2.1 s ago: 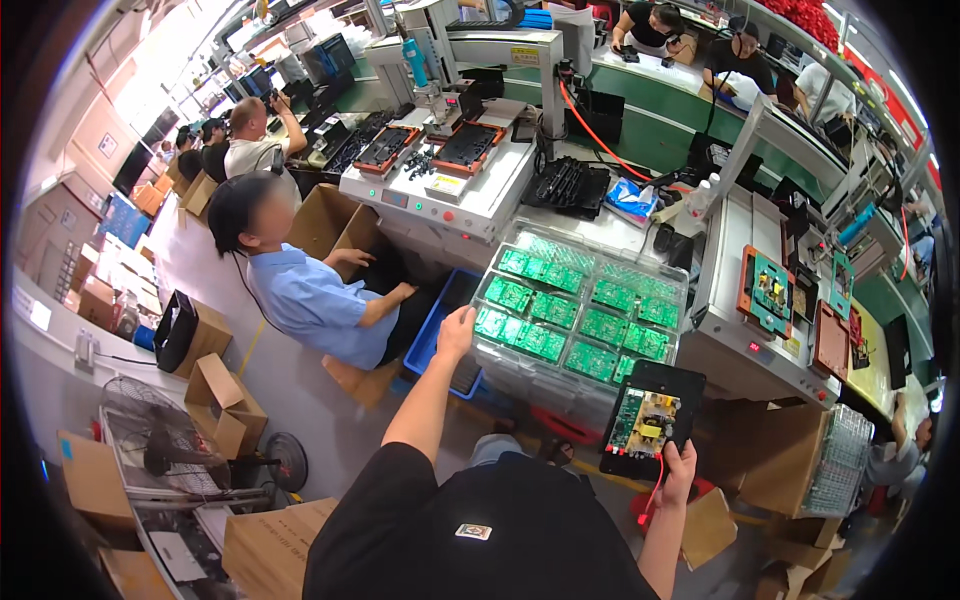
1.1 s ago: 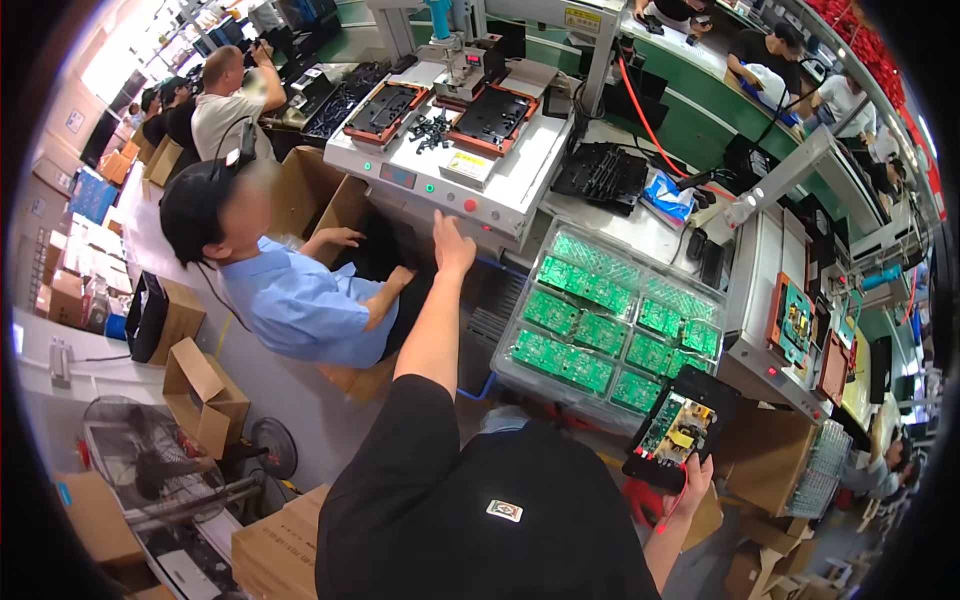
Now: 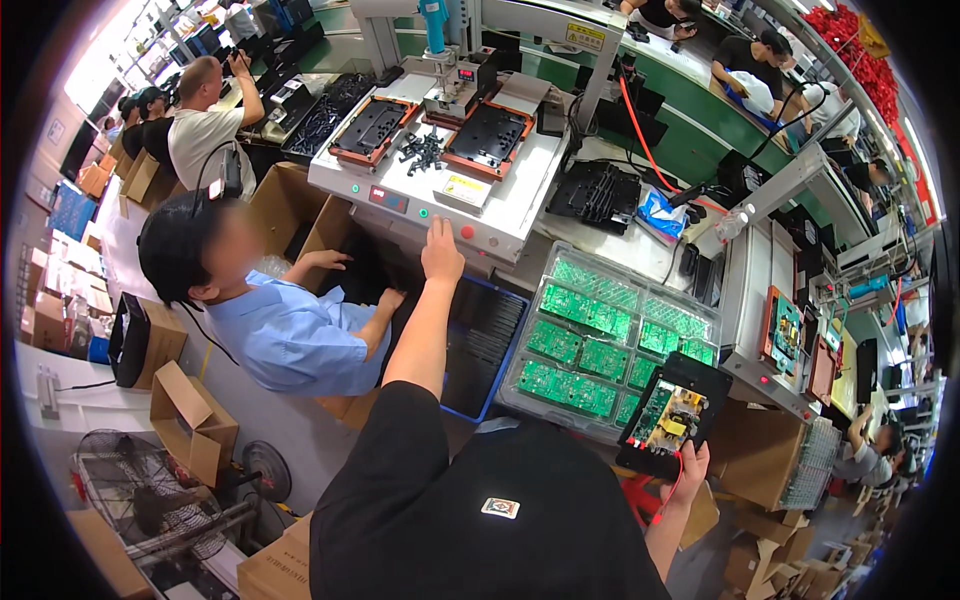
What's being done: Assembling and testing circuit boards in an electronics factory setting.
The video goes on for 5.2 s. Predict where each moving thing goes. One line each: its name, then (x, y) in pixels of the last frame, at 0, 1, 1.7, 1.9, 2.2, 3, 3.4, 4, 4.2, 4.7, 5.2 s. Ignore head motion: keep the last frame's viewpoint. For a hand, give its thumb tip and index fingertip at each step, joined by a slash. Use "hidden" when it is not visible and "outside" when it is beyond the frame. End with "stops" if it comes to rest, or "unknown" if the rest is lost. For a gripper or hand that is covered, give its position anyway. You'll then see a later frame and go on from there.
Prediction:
black casing with circuit boards and red wire: (674, 417) (671, 409) (656, 408) (652, 411) (607, 396) (636, 408) (633, 411) (636, 411) (639, 412) (652, 412) (650, 428)
left hand: (452, 251)/(445, 221) (494, 284)/(490, 246) (488, 283)/(482, 244) (488, 282)/(484, 245) (449, 276)/(441, 245) (453, 244)/(440, 219) (453, 223)/(457, 217) (457, 222)/(454, 229) (444, 222)/(450, 232) (456, 223)/(462, 243) (457, 239)/(451, 237)
right hand: (690, 441)/(690, 423) (686, 434)/(688, 415) (671, 433)/(676, 414) (660, 437)/(666, 420) (622, 430)/(626, 407) (649, 436)/(654, 418) (647, 439)/(650, 421) (650, 438)/(655, 419) (654, 438)/(658, 420) (667, 439)/(673, 419) (663, 456)/(669, 435)

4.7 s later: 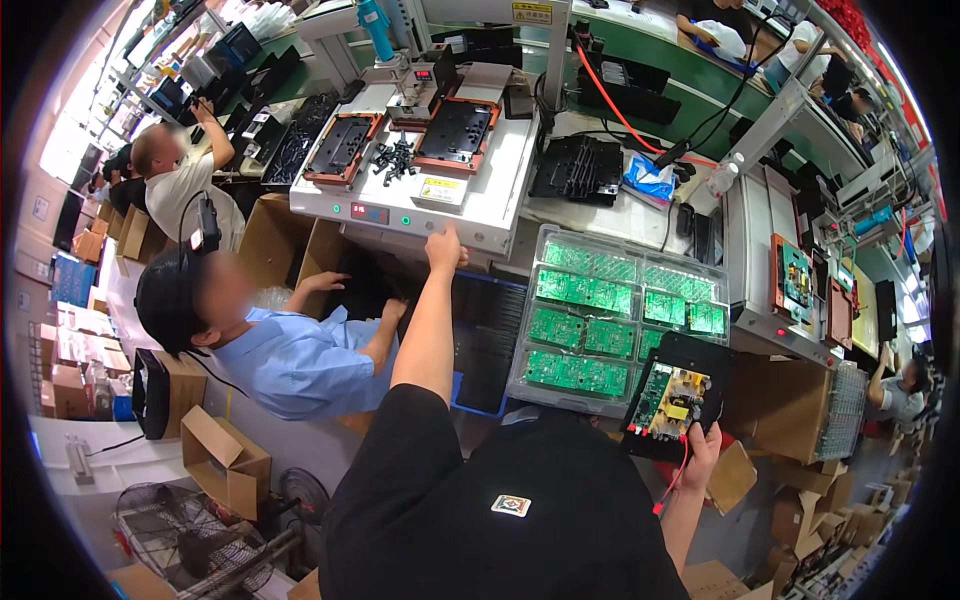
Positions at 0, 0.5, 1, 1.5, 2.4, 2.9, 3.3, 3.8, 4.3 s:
left hand: (453, 222)/(461, 242) (456, 239)/(449, 238) (439, 241)/(425, 227) (446, 259)/(435, 232) (434, 258)/(411, 231) (435, 253)/(410, 223) (444, 255)/(416, 221) (451, 258)/(420, 221) (456, 261)/(422, 223)
right hand: (695, 424)/(699, 403) (692, 442)/(697, 420) (695, 444)/(699, 422) (697, 437)/(700, 414) (694, 433)/(698, 410) (699, 435)/(702, 413) stops

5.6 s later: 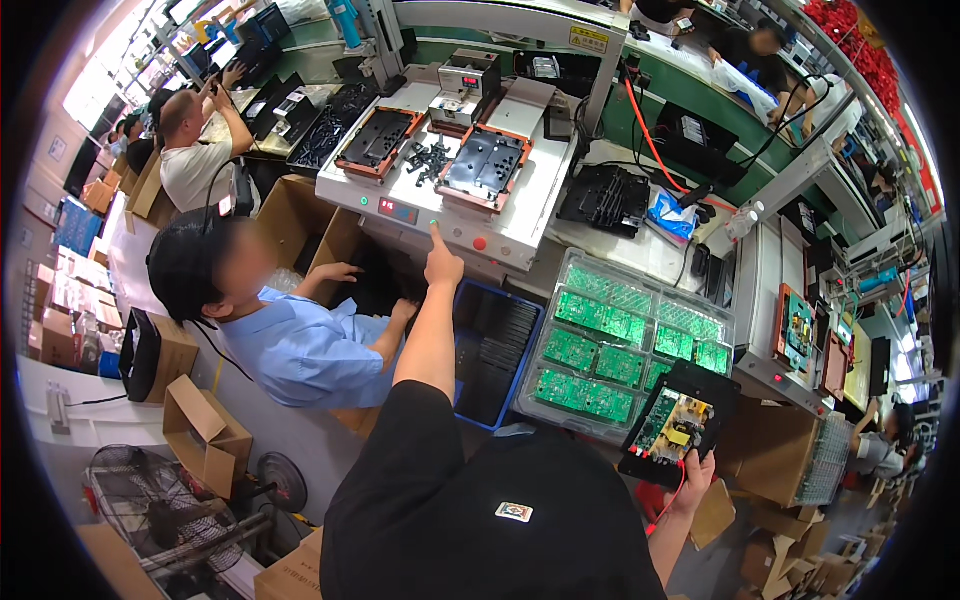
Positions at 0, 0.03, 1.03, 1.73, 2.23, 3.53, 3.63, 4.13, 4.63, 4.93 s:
black casing with circuit boards and red wire: (678, 424) (679, 424) hidden hidden hidden (722, 472) (722, 479) (752, 461) (792, 411) (795, 406)
left hand: (452, 260)/(427, 221) (449, 259)/(425, 221) (450, 340)/(447, 340) (440, 252)/(429, 223) (429, 249)/(418, 240) (678, 454)/(682, 440) (684, 448)/(678, 437) (721, 439)/(721, 428) (766, 397)/(761, 389) (758, 378)/(755, 386)
right hand: (692, 451)/(697, 430) (692, 450)/(696, 429) (687, 445)/(689, 424) (687, 463)/(690, 443) (639, 452)/(641, 430) (676, 485)/(690, 464) (679, 492)/(693, 472) (742, 485)/(742, 468) (806, 445)/(796, 427) (807, 433)/(797, 418)

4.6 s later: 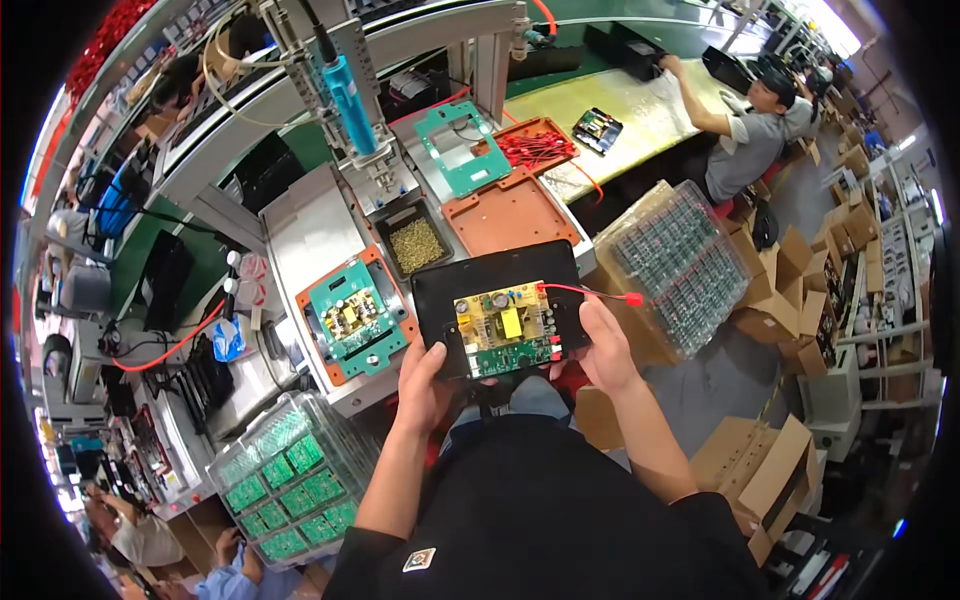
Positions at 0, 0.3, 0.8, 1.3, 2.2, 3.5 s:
black casing with circuit boards and red wire: (501, 313) (515, 292) (605, 216) (559, 218) (637, 104) (637, 104)
left hand: (439, 345)/(456, 318) (436, 316)/(464, 308) (488, 349)/(482, 360) (483, 361)/(477, 367) (462, 378)/(495, 426) (340, 393)/(342, 385)
right hand: (589, 304)/(560, 293) (586, 282)/(559, 277) (629, 233)/(622, 229) (569, 236)/(562, 232) (582, 214)/(571, 215) (469, 424)/(461, 433)

